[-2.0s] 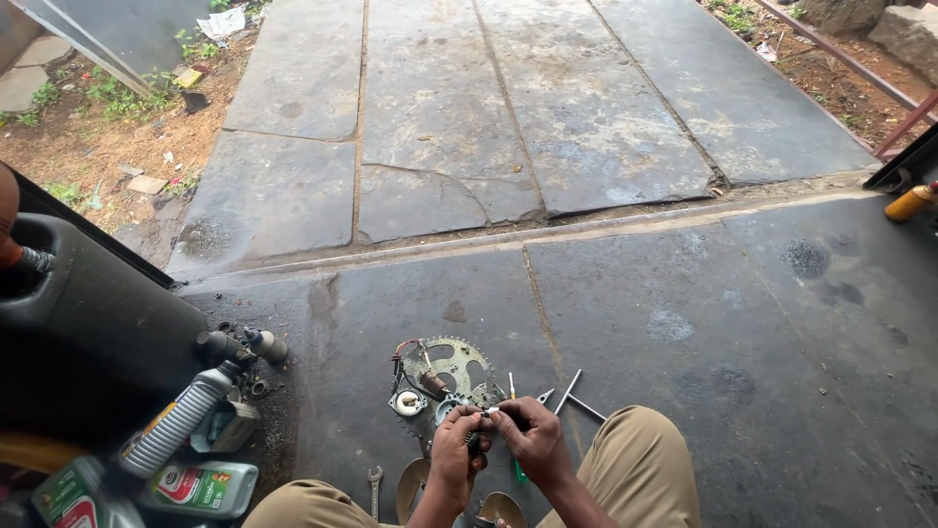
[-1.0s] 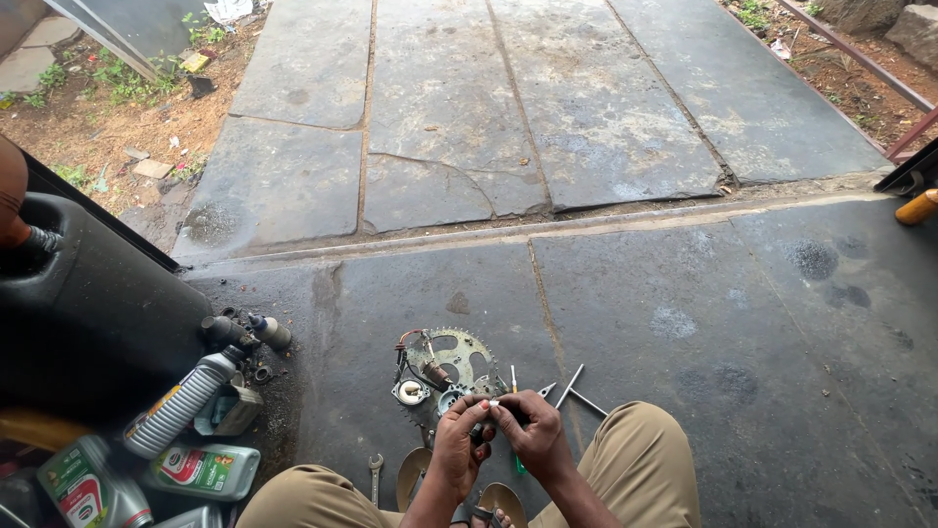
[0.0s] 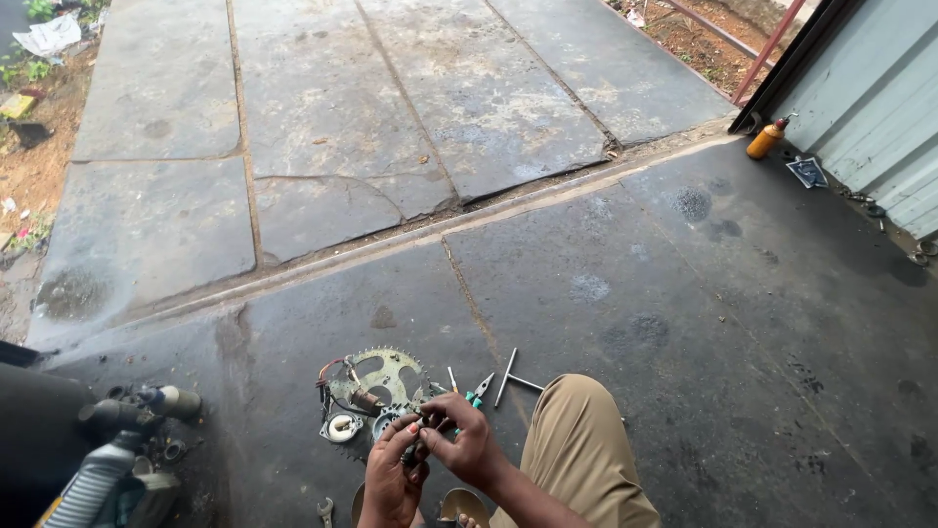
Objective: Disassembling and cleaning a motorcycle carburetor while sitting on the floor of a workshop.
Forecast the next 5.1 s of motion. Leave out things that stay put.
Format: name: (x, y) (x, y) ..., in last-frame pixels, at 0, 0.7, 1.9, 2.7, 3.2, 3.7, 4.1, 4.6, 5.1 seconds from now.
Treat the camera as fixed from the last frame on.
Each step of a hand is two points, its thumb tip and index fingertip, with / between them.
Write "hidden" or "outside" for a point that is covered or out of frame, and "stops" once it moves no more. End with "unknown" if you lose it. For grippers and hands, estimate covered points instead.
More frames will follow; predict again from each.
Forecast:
small metal cylindrical throttle slide: (421, 421) (421, 405) (426, 407) (423, 411) (423, 410) (428, 404) (423, 404) stops
black carburetor cap with coil spring: (410, 453) (416, 434) (420, 436) (418, 438) (419, 438) (417, 435) stops
left hand: (408, 425)/(413, 418) (412, 406)/(420, 400) (415, 406)/(428, 398) (411, 401)/(425, 408) (410, 401)/(425, 412) (417, 410)/(424, 405) (410, 404)/(418, 408) (410, 407)/(420, 401) (405, 401)/(415, 412)
right hand: (425, 431)/(425, 411) (422, 413)/(422, 393) (421, 419)/(427, 399) (416, 425)/(425, 405) (418, 422)/(427, 403) (424, 413)/(432, 397) stops

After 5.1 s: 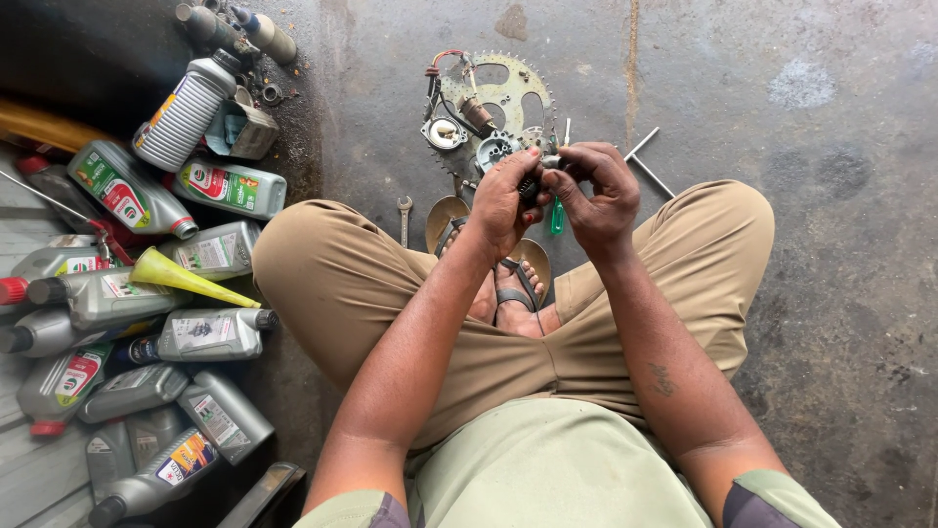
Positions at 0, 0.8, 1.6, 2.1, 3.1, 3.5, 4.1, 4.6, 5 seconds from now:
small metal cylindrical throttle slide: (551, 161) (565, 155) (569, 152) (564, 152) (562, 152) (559, 152) (555, 153) stops
left hand: (531, 149)/(538, 168) (537, 157)/(546, 155) (542, 158)/(546, 160) (538, 147)/(542, 163) (540, 155)/(547, 154) (539, 155)/(543, 157) (533, 150)/(540, 154) (535, 151)/(550, 146) (536, 144)/(544, 151)
right hand: (549, 174)/(562, 152) (569, 163)/(580, 149) (573, 159)/(582, 148) (567, 161)/(578, 150) (566, 160)/(577, 149) (560, 162)/(573, 140) (558, 165)/(566, 142) (553, 168)/(565, 150) (551, 169)/(561, 153)

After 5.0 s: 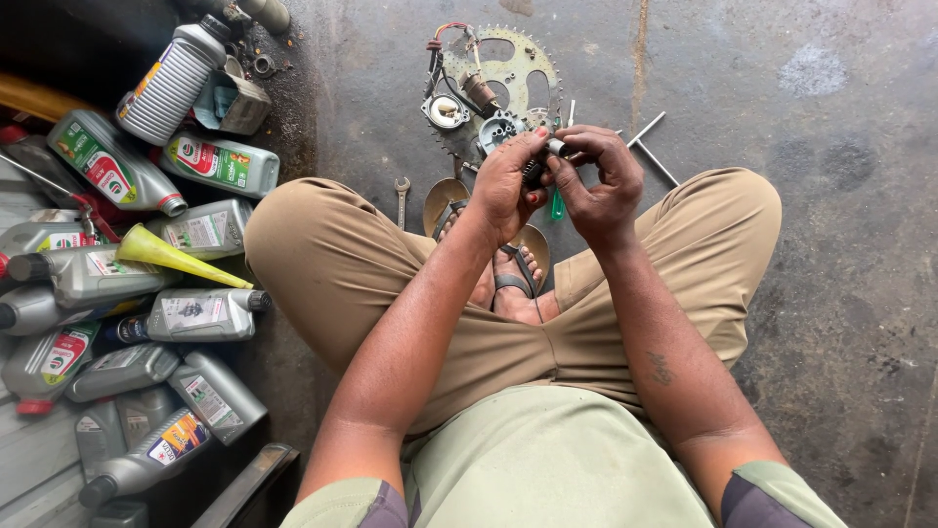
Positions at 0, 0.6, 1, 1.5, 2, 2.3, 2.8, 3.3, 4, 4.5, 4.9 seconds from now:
small metal cylindrical throttle slide: (557, 147) (586, 130) (564, 144) (565, 147) (576, 170) (573, 176) (575, 167) (578, 172) stops
black carburetor cap with coil spring: (532, 170) (525, 170) (531, 172) (540, 182) (540, 196) (551, 197) (550, 202) (556, 203) (552, 207) stops
left hand: (541, 132)/(548, 139) (516, 125)/(536, 134) (537, 131)/(550, 134) (556, 152)/(562, 141) (554, 163)/(562, 156) (559, 168)/(561, 153) (562, 163)/(567, 159) (565, 163)/(571, 162) (565, 176)/(574, 175) stops
right hand: (555, 158)/(567, 141) (591, 140)/(598, 125) (559, 152)/(570, 140) (561, 155)/(572, 141) (575, 172)/(590, 161) (573, 189)/(587, 169) (573, 179)/(581, 162) (573, 183)/(583, 169) (584, 176)/(596, 162) stops

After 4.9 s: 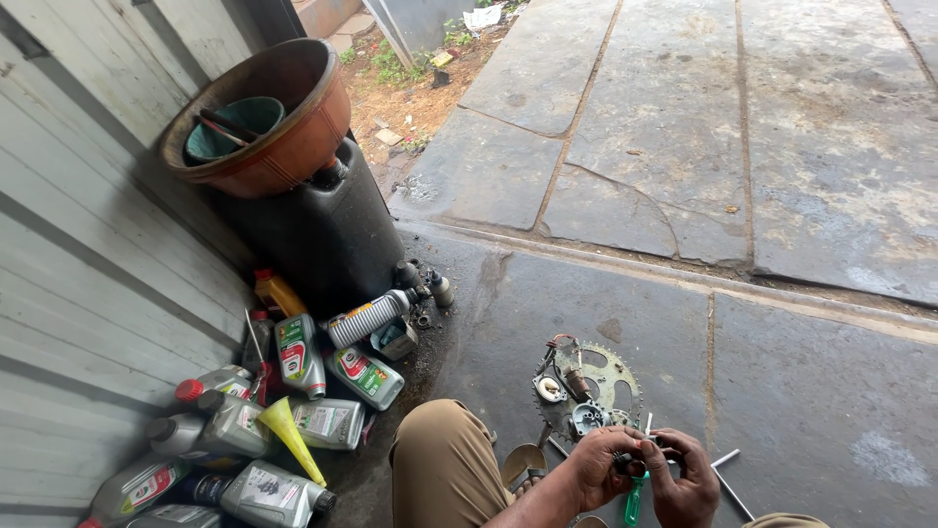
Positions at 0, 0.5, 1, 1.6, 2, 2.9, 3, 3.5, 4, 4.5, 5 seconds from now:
small metal cylindrical throttle slide: (652, 439) (638, 438) (638, 437) (638, 437) (637, 436) (636, 433) (637, 433) (642, 429) (639, 413) stops
black carburetor cap with coil spring: (626, 463) (614, 456) (611, 455) (612, 457) (612, 456) (612, 454) (610, 453) (614, 447) (614, 432) stops
left hand: (637, 439)/(645, 442) (622, 436)/(625, 437) (618, 432)/(626, 437) (620, 430)/(629, 437) (620, 428)/(625, 434) (617, 429)/(622, 432) (616, 427)/(621, 431) (619, 419)/(626, 437) (622, 404)/(627, 411) (625, 414)/(632, 412) (625, 411)/(636, 415)
right hand: (650, 444)/(660, 437) (636, 445)/(646, 434) (633, 443)/(641, 432) (633, 443)/(641, 435) (631, 443)/(643, 434) (635, 442)/(643, 433) (633, 439)/(643, 432) (639, 435)/(654, 428) (626, 418)/(649, 415) (628, 414)/(655, 414) (634, 420)/(645, 403)

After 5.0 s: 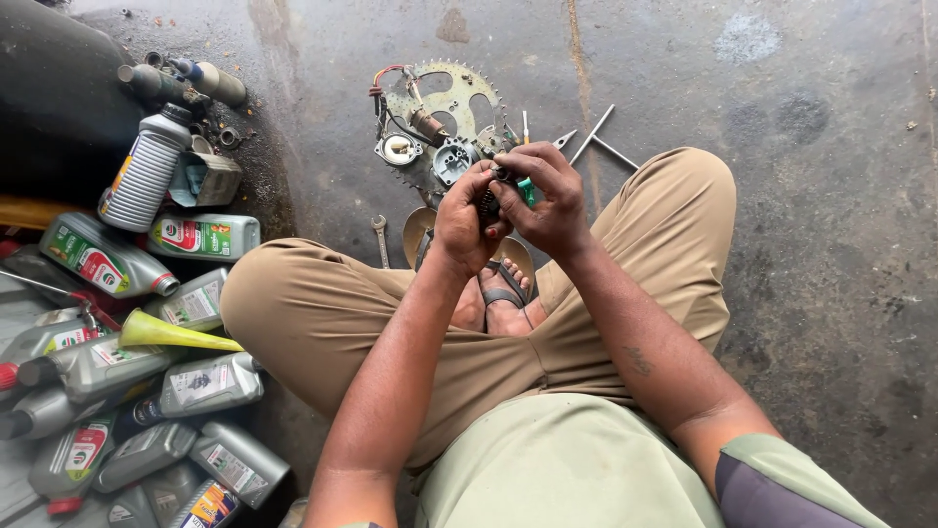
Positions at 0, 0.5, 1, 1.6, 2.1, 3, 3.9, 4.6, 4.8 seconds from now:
small metal cylindrical throttle slide: (500, 173) (502, 178) (516, 162) (508, 168) (501, 176) (497, 175) (509, 165) (500, 166) (508, 165)
left hand: (485, 171)/(499, 170) (482, 167)/(494, 177) (464, 156)/(501, 176) (483, 165)/(505, 160) stops
right hand: (494, 184)/(499, 158) (491, 189)/(504, 168) (512, 169)/(517, 156) (506, 176)/(501, 152) (496, 189)/(491, 160) (491, 197)/(501, 167) (502, 180)/(520, 151) (499, 176)/(513, 170) (506, 177)/(536, 156)

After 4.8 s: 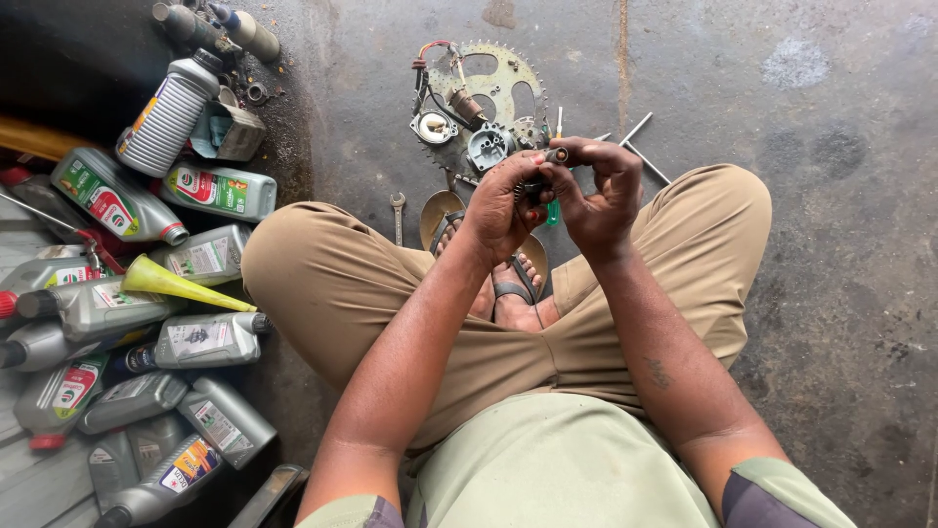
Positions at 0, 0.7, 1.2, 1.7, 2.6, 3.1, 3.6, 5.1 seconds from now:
right hand: (552, 168)/(588, 150) (544, 176)/(576, 154) (550, 169)/(586, 149) (550, 169)/(582, 149) (549, 167)/(582, 146) (548, 165)/(577, 146) (544, 165)/(557, 162) (549, 165)/(571, 153)

